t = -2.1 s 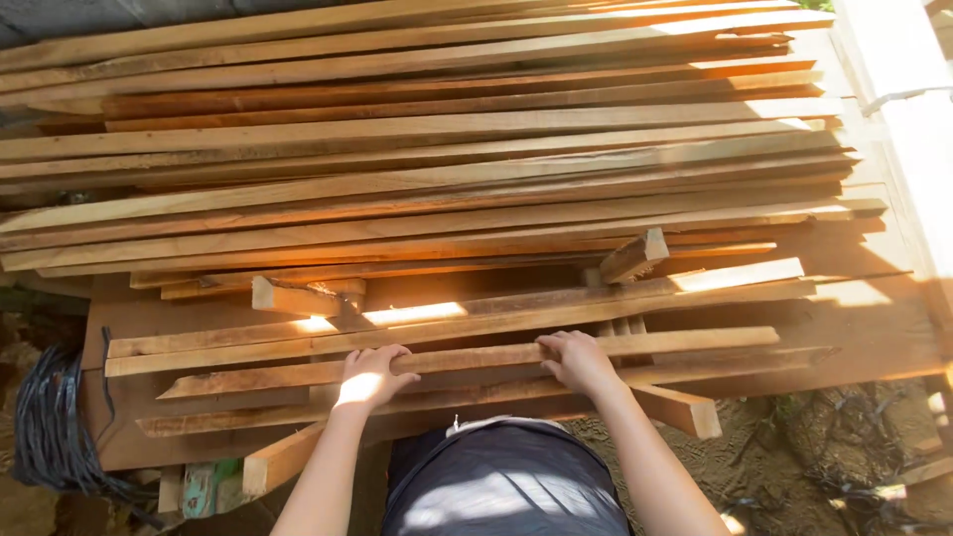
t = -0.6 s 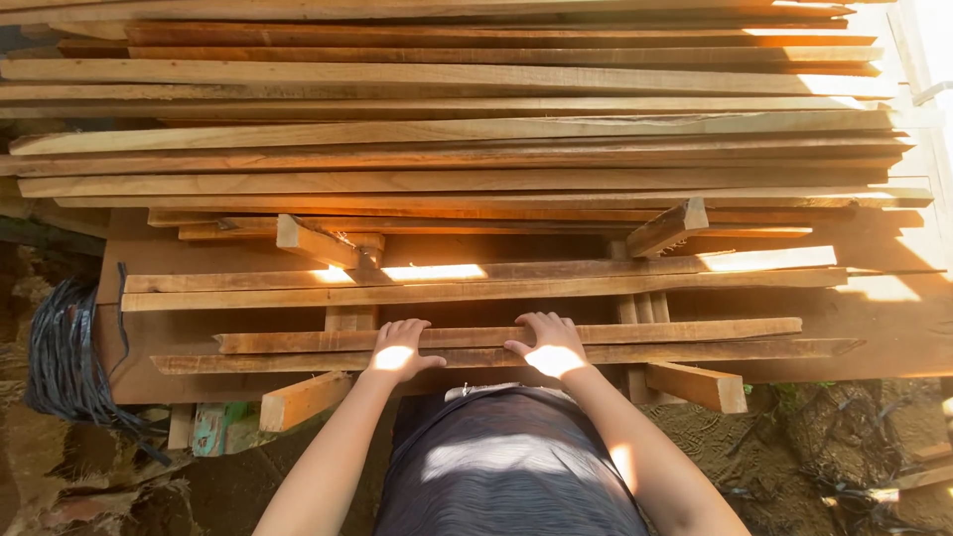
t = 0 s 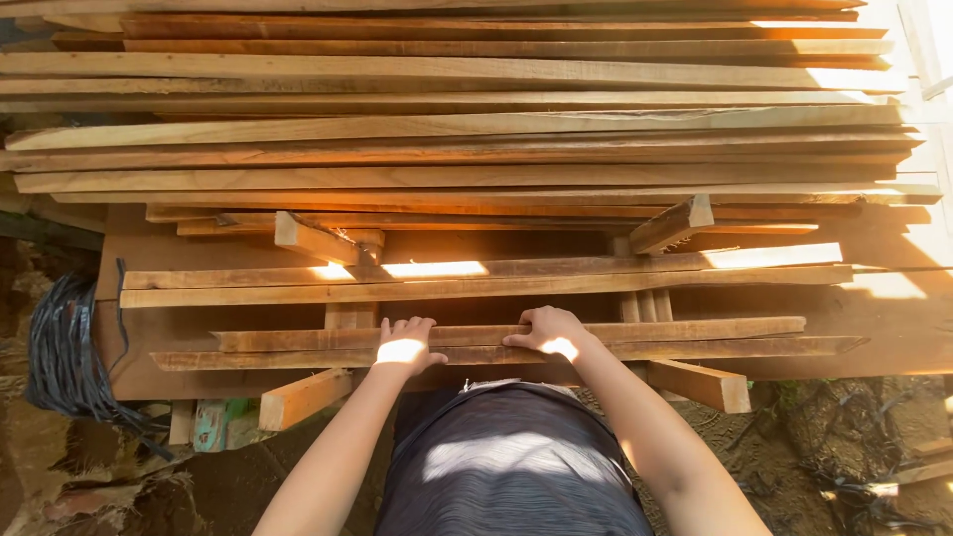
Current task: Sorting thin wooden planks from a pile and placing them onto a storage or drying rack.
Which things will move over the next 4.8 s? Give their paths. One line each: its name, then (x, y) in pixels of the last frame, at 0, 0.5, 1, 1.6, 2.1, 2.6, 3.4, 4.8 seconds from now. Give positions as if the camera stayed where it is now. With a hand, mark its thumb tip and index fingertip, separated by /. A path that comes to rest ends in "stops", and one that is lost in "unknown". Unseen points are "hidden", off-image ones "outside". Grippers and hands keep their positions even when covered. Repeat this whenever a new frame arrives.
light golden wooden plank: (485, 286) (485, 286) (485, 286) (486, 288) (491, 312) (488, 309) (485, 308) (493, 295)
left hand: (442, 360)/(433, 324) (446, 362)/(445, 323) (453, 343)/(450, 323) (437, 318)/(441, 290) (435, 330)/(443, 308) (462, 346)/(448, 300) (463, 345)/(448, 304) (461, 338)/(451, 307)
right hand: (506, 343)/(524, 334) (512, 342)/(523, 324) (516, 328)/(523, 315) (533, 300)/(541, 277) (526, 321)/(544, 297) (521, 325)/(542, 306) (514, 317)/(527, 306) (511, 317)/(520, 298)

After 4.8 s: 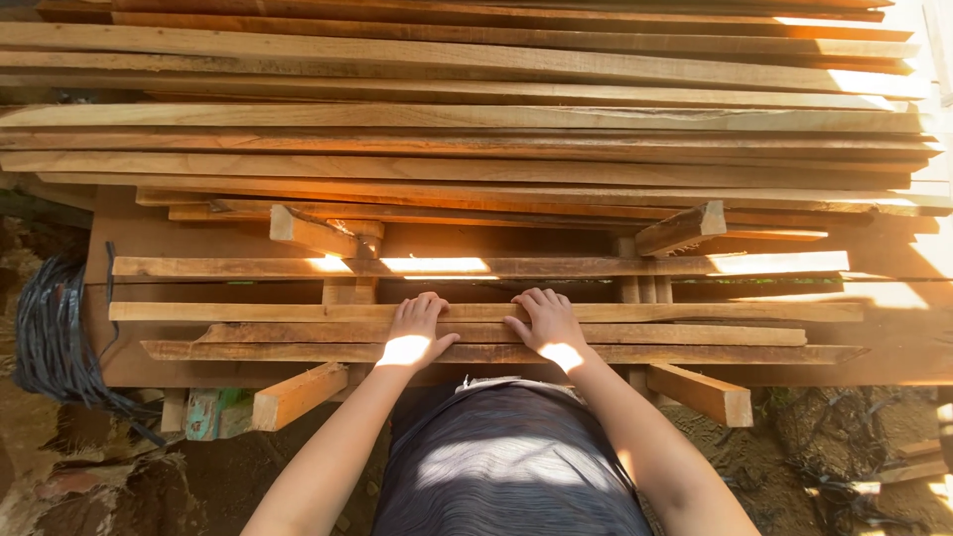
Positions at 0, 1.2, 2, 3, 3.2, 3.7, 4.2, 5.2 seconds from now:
dark brown tapered wooden plank: (505, 353) (505, 360) (500, 354) (506, 334) (507, 340) stops
light golden wooden plank: (485, 313) (477, 332) (477, 332) (477, 332) (477, 332) (477, 332) (485, 327) (481, 348)
left hand: (454, 341)/(445, 310) (425, 371)/(449, 348) (450, 366)/(443, 348) (455, 356)/(445, 322) (458, 366)/(445, 328) (456, 367)/(442, 330) (459, 361)/(437, 295) (456, 359)/(440, 312)
right hand: (507, 322)/(516, 302) (541, 369)/(523, 351) (511, 367)/(523, 347) (512, 346)/(515, 322) (508, 353)/(515, 331) (503, 352)/(516, 339) (517, 317)/(529, 288) (509, 329)/(531, 320)

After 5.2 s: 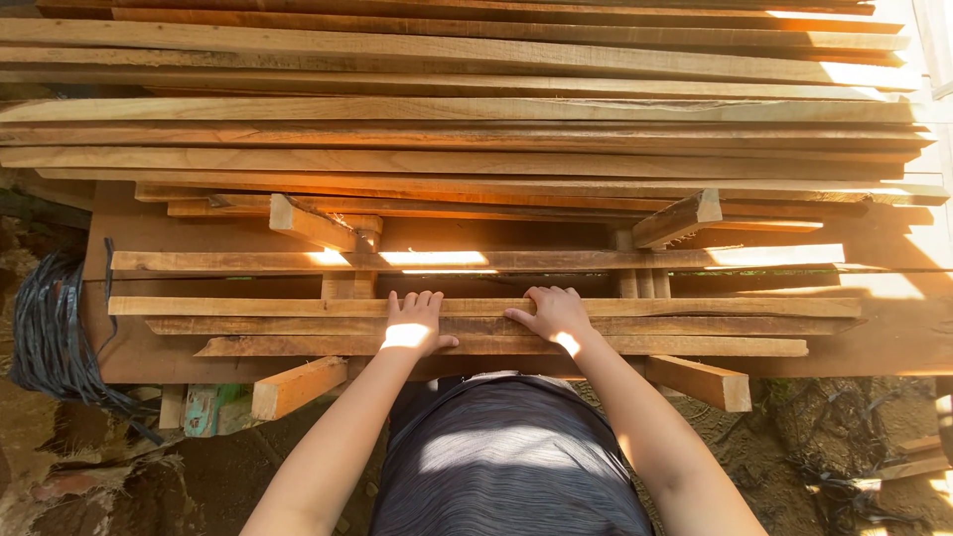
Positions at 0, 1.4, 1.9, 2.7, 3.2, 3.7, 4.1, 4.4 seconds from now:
brown square-ended wooden plank: (478, 261) (478, 261) (478, 261) (478, 261) (478, 261) (479, 261) (480, 273) (481, 289)
left hand: (455, 342)/(439, 296) (457, 345)/(446, 292) (457, 338)/(435, 293) (456, 343)/(439, 289) (455, 343)/(439, 297) (452, 346)/(438, 299) (456, 345)/(435, 263) (451, 342)/(433, 275)
right hand: (508, 311)/(529, 303) (515, 310)/(532, 300) (513, 309)/(533, 299) (515, 310)/(528, 292) (501, 314)/(534, 308) (500, 285)/(509, 263) (497, 284)/(509, 263) (498, 293)/(511, 279)

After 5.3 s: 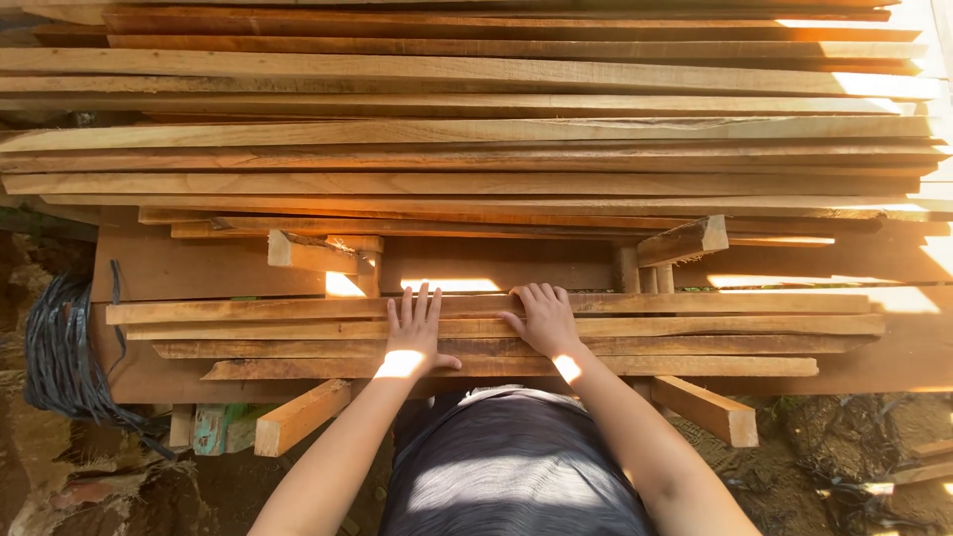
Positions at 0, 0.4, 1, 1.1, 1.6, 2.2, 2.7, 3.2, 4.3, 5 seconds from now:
long pale wooden plank: (462, 70) (462, 70) (462, 70) (462, 70) (462, 70) (462, 70) (462, 70) (461, 43) (497, 215) (493, 356)
left hand: (459, 369)/(438, 292) (460, 368)/(437, 295) (460, 367)/(438, 293) (459, 368)/(438, 296) (462, 381)/(436, 296) (456, 368)/(435, 291) (444, 280)/(429, 272) (403, 93)/(389, 57) (398, 245)/(381, 228) (432, 362)/(421, 341)
right hand: (504, 317)/(512, 293) (505, 311)/(512, 296) (503, 312)/(510, 296) (500, 312)/(510, 297) (489, 344)/(509, 291) (489, 343)/(512, 294) (506, 283)/(516, 271) (569, 86)/(584, 58) (588, 241)/(598, 225) (557, 366)/(560, 343)

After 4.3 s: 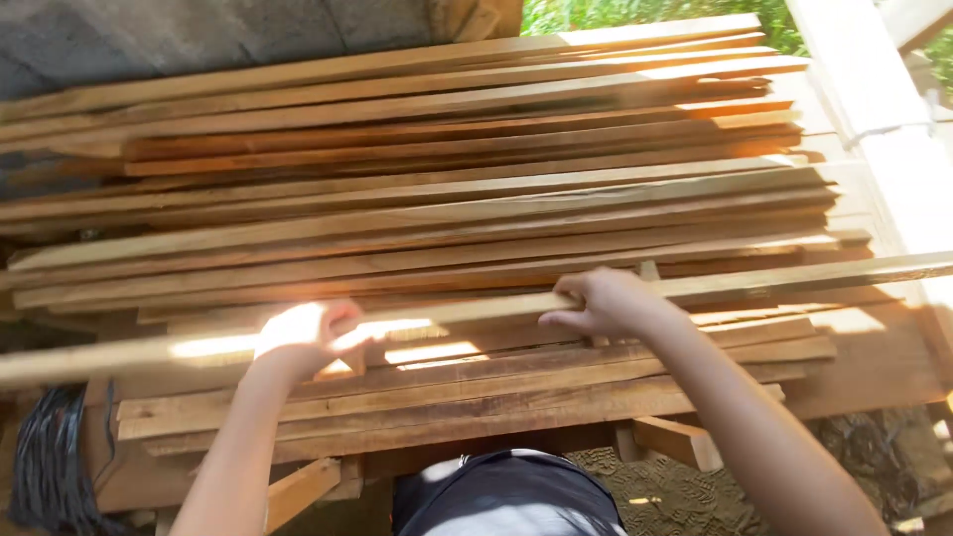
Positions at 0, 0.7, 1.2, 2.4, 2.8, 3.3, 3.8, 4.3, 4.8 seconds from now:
long pale wooden plank: (462, 313) (480, 437) (475, 440) (491, 450) (491, 447) (477, 442) (475, 447) (470, 452) (463, 457)
left hand: (378, 346)/(362, 330) (423, 451)/(411, 429) (420, 452)/(416, 427) (422, 461)/(415, 434) (437, 463)/(425, 436) (430, 461)/(425, 435) (429, 463)/(425, 437) (430, 469)/(426, 441) (434, 467)/(432, 433)
right hand: (547, 324)/(557, 306) (545, 441)/(545, 417) (545, 441)/(549, 422) (540, 448)/(539, 421) (540, 446)/(542, 427) (536, 448)/(543, 427) (534, 446)/(543, 426) (531, 452)/(541, 434) (536, 447)/(543, 434)

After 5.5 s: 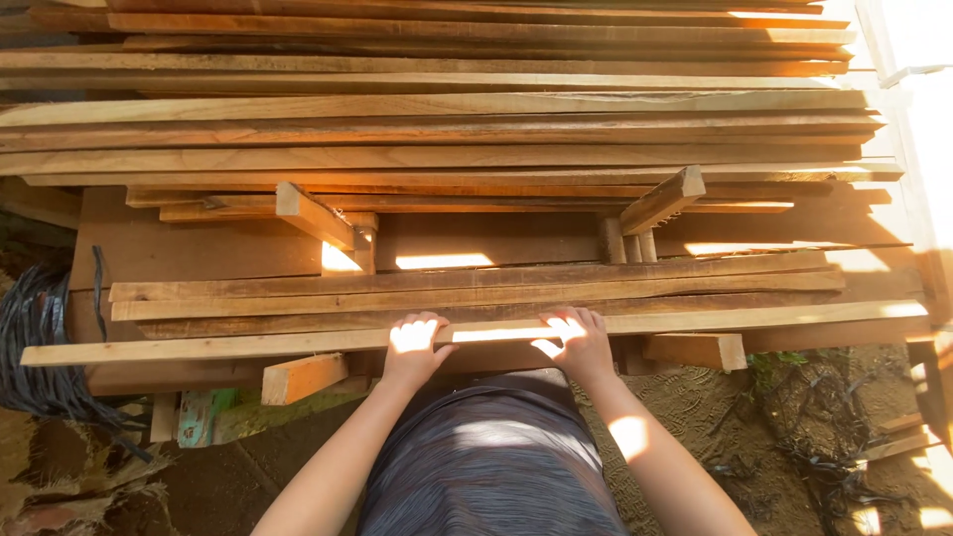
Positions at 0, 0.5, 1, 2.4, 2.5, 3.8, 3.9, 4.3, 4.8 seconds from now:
long pale wooden plank: (426, 80) (426, 80) (426, 80) (438, 63) (438, 68) (479, 74) (480, 114) (477, 269) (467, 303)
left hand: (453, 351)/(446, 325) (450, 354)/(443, 329) (463, 329)/(448, 325) (408, 74)/(406, 68) (409, 80)/(401, 65) (423, 83)/(397, 80) (415, 120)/(387, 126) (446, 276)/(431, 261) (448, 317)/(435, 298)
right hand: (535, 343)/(541, 318) (529, 349)/(542, 325) (505, 287)/(515, 259) (523, 72)/(537, 64) (520, 74)/(536, 60) (554, 104)/(567, 86) (556, 145)/(574, 124) (562, 285)/(562, 258) (547, 314)/(550, 292)

